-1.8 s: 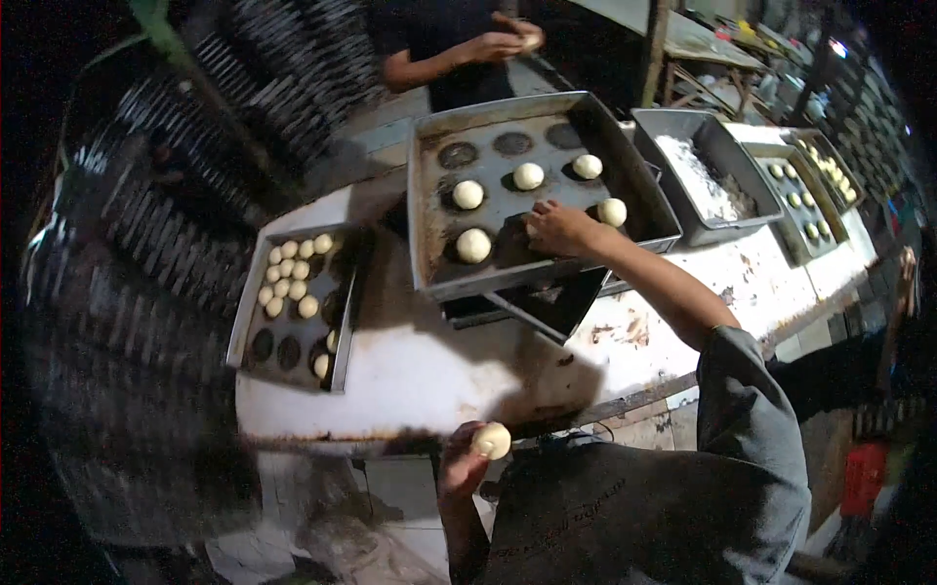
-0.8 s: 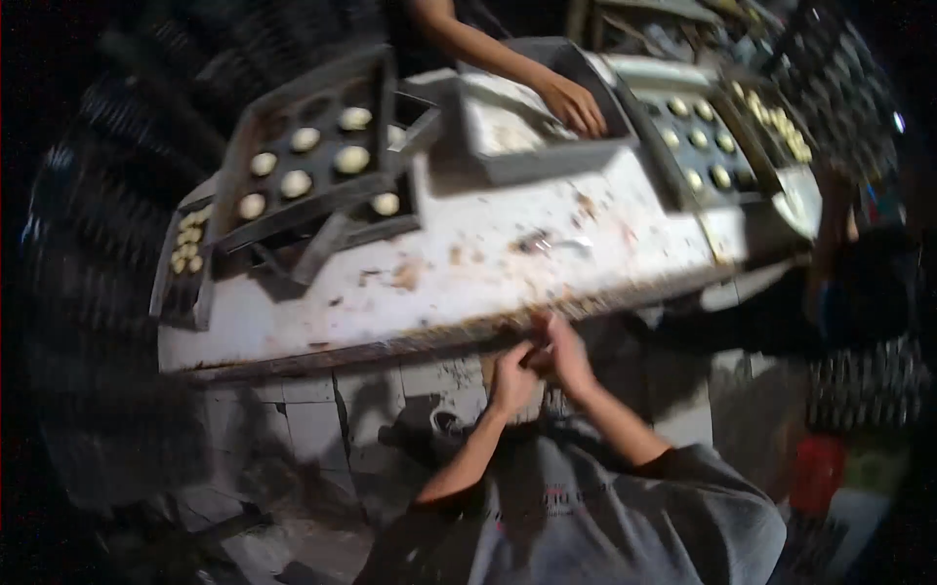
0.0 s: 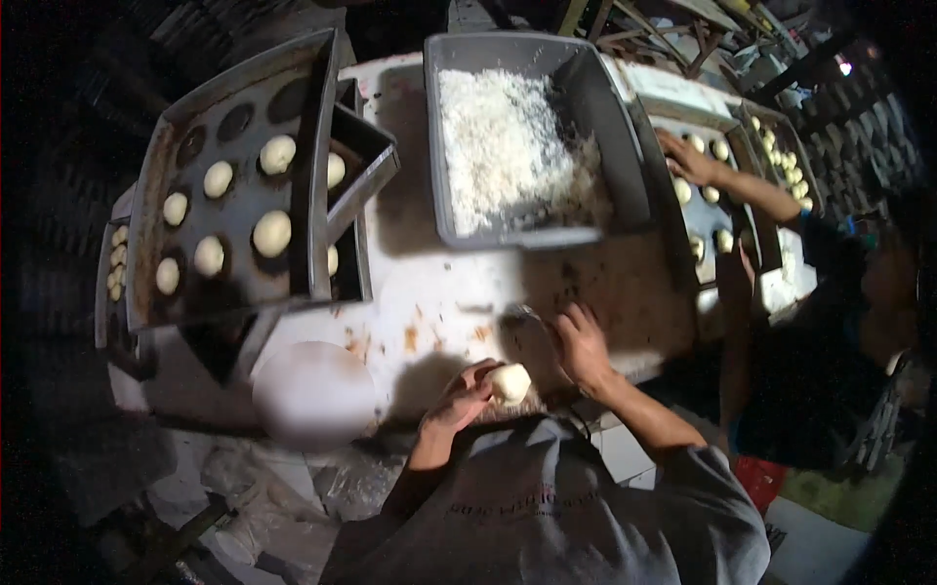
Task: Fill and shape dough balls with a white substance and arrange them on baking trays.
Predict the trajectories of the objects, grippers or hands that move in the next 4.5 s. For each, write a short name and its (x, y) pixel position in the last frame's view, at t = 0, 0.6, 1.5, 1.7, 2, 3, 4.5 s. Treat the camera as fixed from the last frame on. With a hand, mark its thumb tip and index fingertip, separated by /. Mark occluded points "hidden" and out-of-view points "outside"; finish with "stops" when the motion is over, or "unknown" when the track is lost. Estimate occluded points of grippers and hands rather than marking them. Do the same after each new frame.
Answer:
metal spoon: (536, 316) (473, 221) (517, 354) (524, 328) (530, 340) stops
pale dough ball: (509, 383) (446, 288) (510, 380) (508, 435) (471, 501) outside (182, 494)
left hand: (484, 384)/(499, 361) (455, 339)/(466, 320) (471, 370)/(486, 346) (472, 415)/(482, 387) (459, 474)/(449, 443) outside (208, 478)/(209, 462)
right hand: (561, 336)/(554, 323) (507, 236)/(500, 231) (555, 345)/(537, 346) (556, 336)/(540, 331) (486, 435)/(488, 429) outside (218, 471)/(213, 466)

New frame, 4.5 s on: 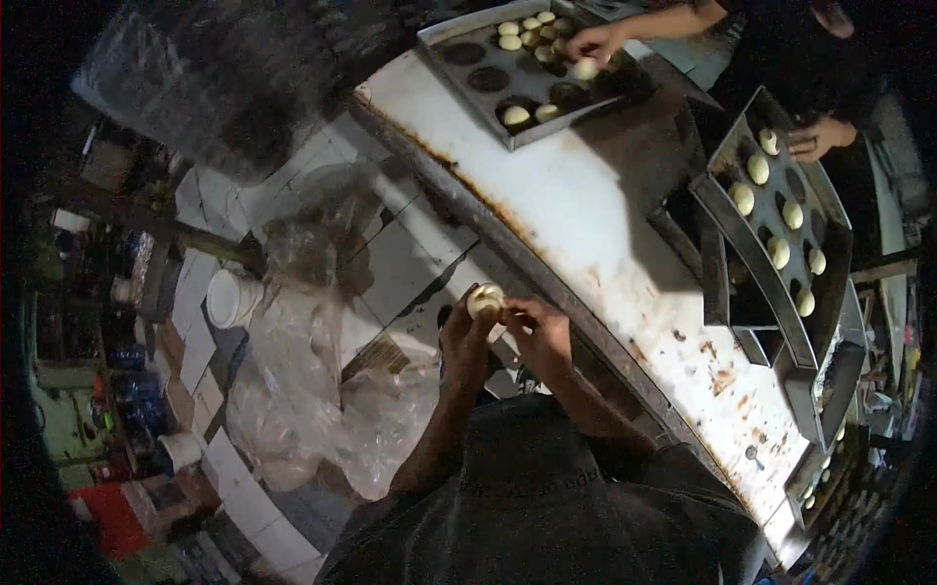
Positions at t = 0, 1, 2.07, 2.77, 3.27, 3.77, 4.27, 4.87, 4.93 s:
pale dough ball: (486, 303) (496, 207) hidden hidden hidden (790, 172) stops
pale dough ball: (515, 116) (515, 116) (521, 120) (516, 95) (546, 154) (548, 306) (657, 447) (749, 447) (743, 443)
left hand: (489, 310)/(486, 290) (492, 205)/(507, 196) (514, 127)/(517, 117) (512, 86)/(523, 90) (526, 148)/(545, 143) (553, 315)/(549, 291) (649, 446)/(650, 438) (744, 441)/(742, 433) (739, 439)/(735, 431)
right hand: (506, 316)/(507, 306) (498, 226)/(505, 210) (609, 234)/(614, 219) (579, 220)/(588, 209) (793, 178)/(798, 178) (820, 153)/(831, 151) (693, 430)/(675, 414) (815, 361)/(815, 357) (811, 357)/(811, 355)

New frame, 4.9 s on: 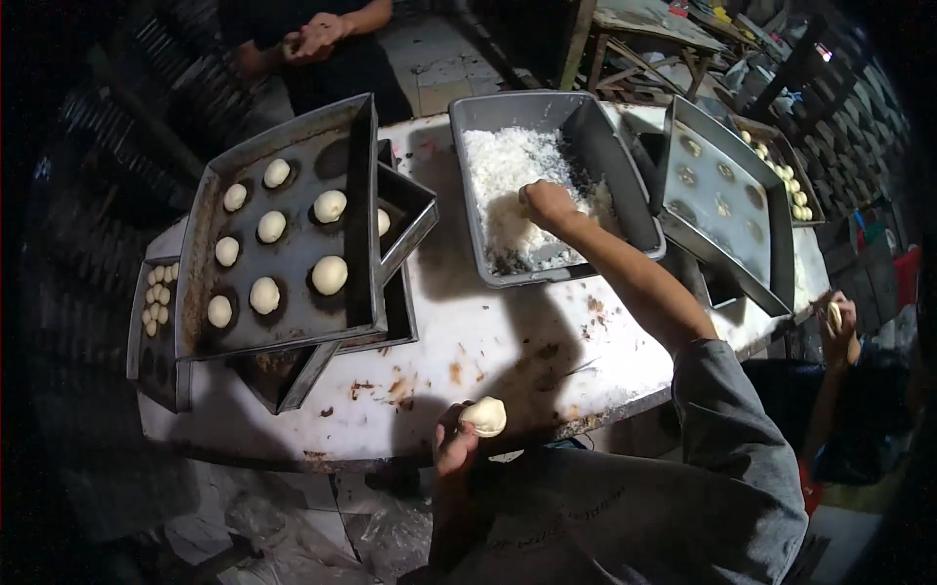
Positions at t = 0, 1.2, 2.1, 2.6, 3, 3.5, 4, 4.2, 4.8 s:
metal spoon: hidden hidden (576, 362) (562, 213) (525, 273) (536, 269) (538, 365) (552, 354) (554, 367)
pale dough ball: (485, 417) (423, 408) (490, 351) (497, 351) (471, 337) (505, 317) (522, 377) (509, 408) (388, 546)
left hand: (468, 423)/(473, 409) (416, 412)/(422, 381) (480, 362)/(480, 346) (468, 349)/(501, 350) (458, 353)/(478, 337) (494, 326)/(505, 301) (502, 379)/(513, 362) (493, 409)/(501, 388) (402, 532)/(384, 520)
right hand: (525, 206)/(526, 202) (594, 347)/(592, 336) (602, 382)/(597, 363) (596, 219)/(592, 216) (551, 257)/(549, 262) (566, 253)/(559, 254) (575, 370)/(559, 363) (579, 366)/(572, 365) (422, 540)/(405, 534)

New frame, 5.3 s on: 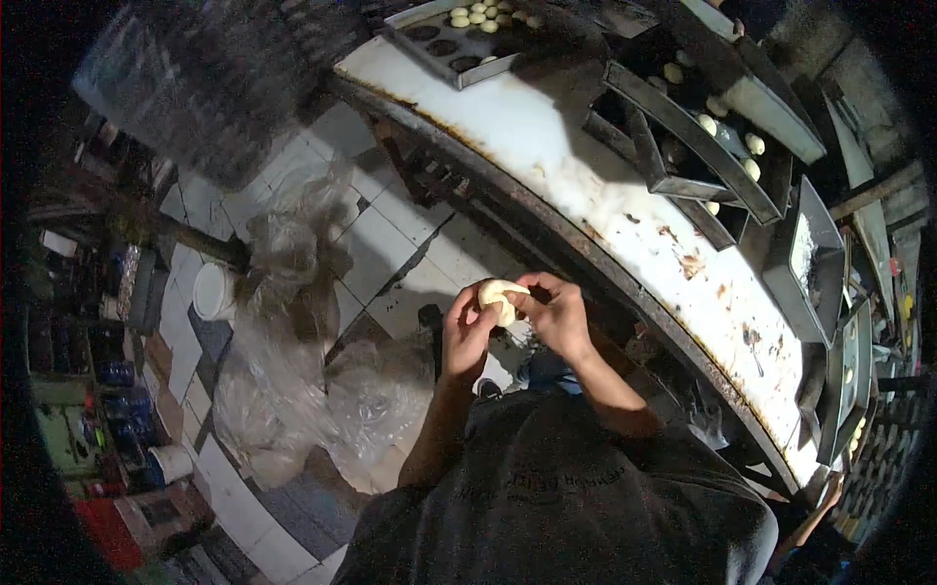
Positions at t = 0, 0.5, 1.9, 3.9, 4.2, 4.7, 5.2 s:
metal spoon: (754, 348) (754, 348) (754, 348) (754, 348) (750, 343) (764, 309) (774, 277)
pale dough ball: (499, 301) (510, 166) hidden (734, 88) stops
pale dough ball: hidden (496, 44) (474, 23) (677, 439) (727, 418) (733, 364) (741, 336)
left hand: (495, 304)/(495, 284) (493, 197)/(511, 187) (455, 24)/(479, 31) (660, 378)/(694, 416) (719, 368)/(735, 403) (733, 333)/(734, 352) (746, 319)/(750, 323)
right hand: (511, 298)/(516, 287) (507, 186)/(515, 171) (522, 145)/(533, 132) (693, 381)/(692, 375) (751, 361)/(753, 352) (814, 337)/(816, 331) (781, 288)/(778, 293)

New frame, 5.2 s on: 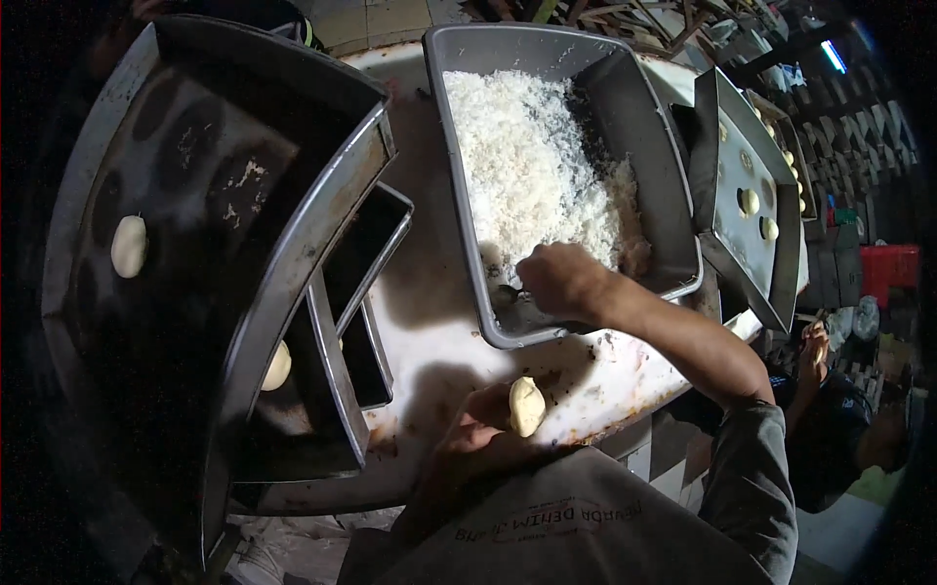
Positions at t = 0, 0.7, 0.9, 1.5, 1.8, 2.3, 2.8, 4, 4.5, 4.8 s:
metal spoon: (512, 292) (549, 365) (545, 406) (562, 391) stops
pale dough ball: (526, 407) (515, 369) (526, 412) (460, 544) outside outside (229, 533) hidden hidden (147, 572)
pale dough ball: (92, 369) (92, 369) (92, 369) (92, 369) (92, 369) (92, 369) (92, 369) (91, 358) (179, 476) (211, 475)
left hand: (505, 418)/(523, 393) (485, 374)/(498, 348) (497, 418)/(510, 392) (458, 539)/(438, 527) (409, 580)/(399, 578) outside/(313, 579) (232, 538)/(223, 524) (83, 364)/(84, 349) (151, 479)/(163, 464) (181, 473)/(195, 465)
right hand: (542, 283)/(543, 287) (590, 357)/(583, 352) (578, 397)/(568, 401) (481, 541)/(475, 528) outside outside (232, 522)/(220, 513) (221, 395)/(226, 384) (196, 500)/(186, 483) (162, 561)/(132, 541)

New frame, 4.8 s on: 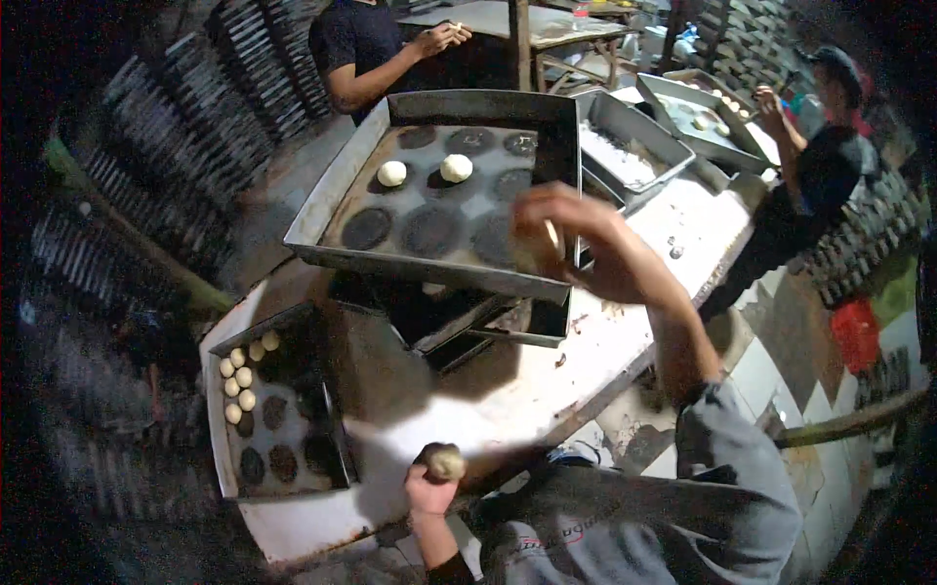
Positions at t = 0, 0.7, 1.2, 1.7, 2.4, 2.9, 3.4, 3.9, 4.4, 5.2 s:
metal spoon: (675, 244) (675, 244) (675, 244) (677, 237) (629, 199) (653, 176) (687, 255) stops
pale dough ball: (539, 241) (505, 225) stops
pale dough ball: (445, 464) (663, 464) (741, 383) (729, 215) (652, 217) (658, 197) (704, 247) (720, 336) (682, 530) (494, 550)
left hand: (412, 459)/(432, 445) (626, 468)/(615, 461) (694, 411)/(694, 389) (707, 269)/(690, 259) (640, 270)/(642, 267) (644, 246)/(633, 231) (672, 278)/(667, 267) (690, 355)/(672, 345) (648, 509)/(639, 505) (498, 524)/(493, 512)
right hand: (540, 267)/(517, 234) (640, 443)/(615, 438) (688, 370)/(682, 367) (692, 243)/(686, 239) (638, 192)/(638, 195) (669, 168)/(666, 169) (703, 253)/(694, 247) (688, 306)/(681, 305) (664, 504)/(655, 500) (508, 518)/(484, 519)

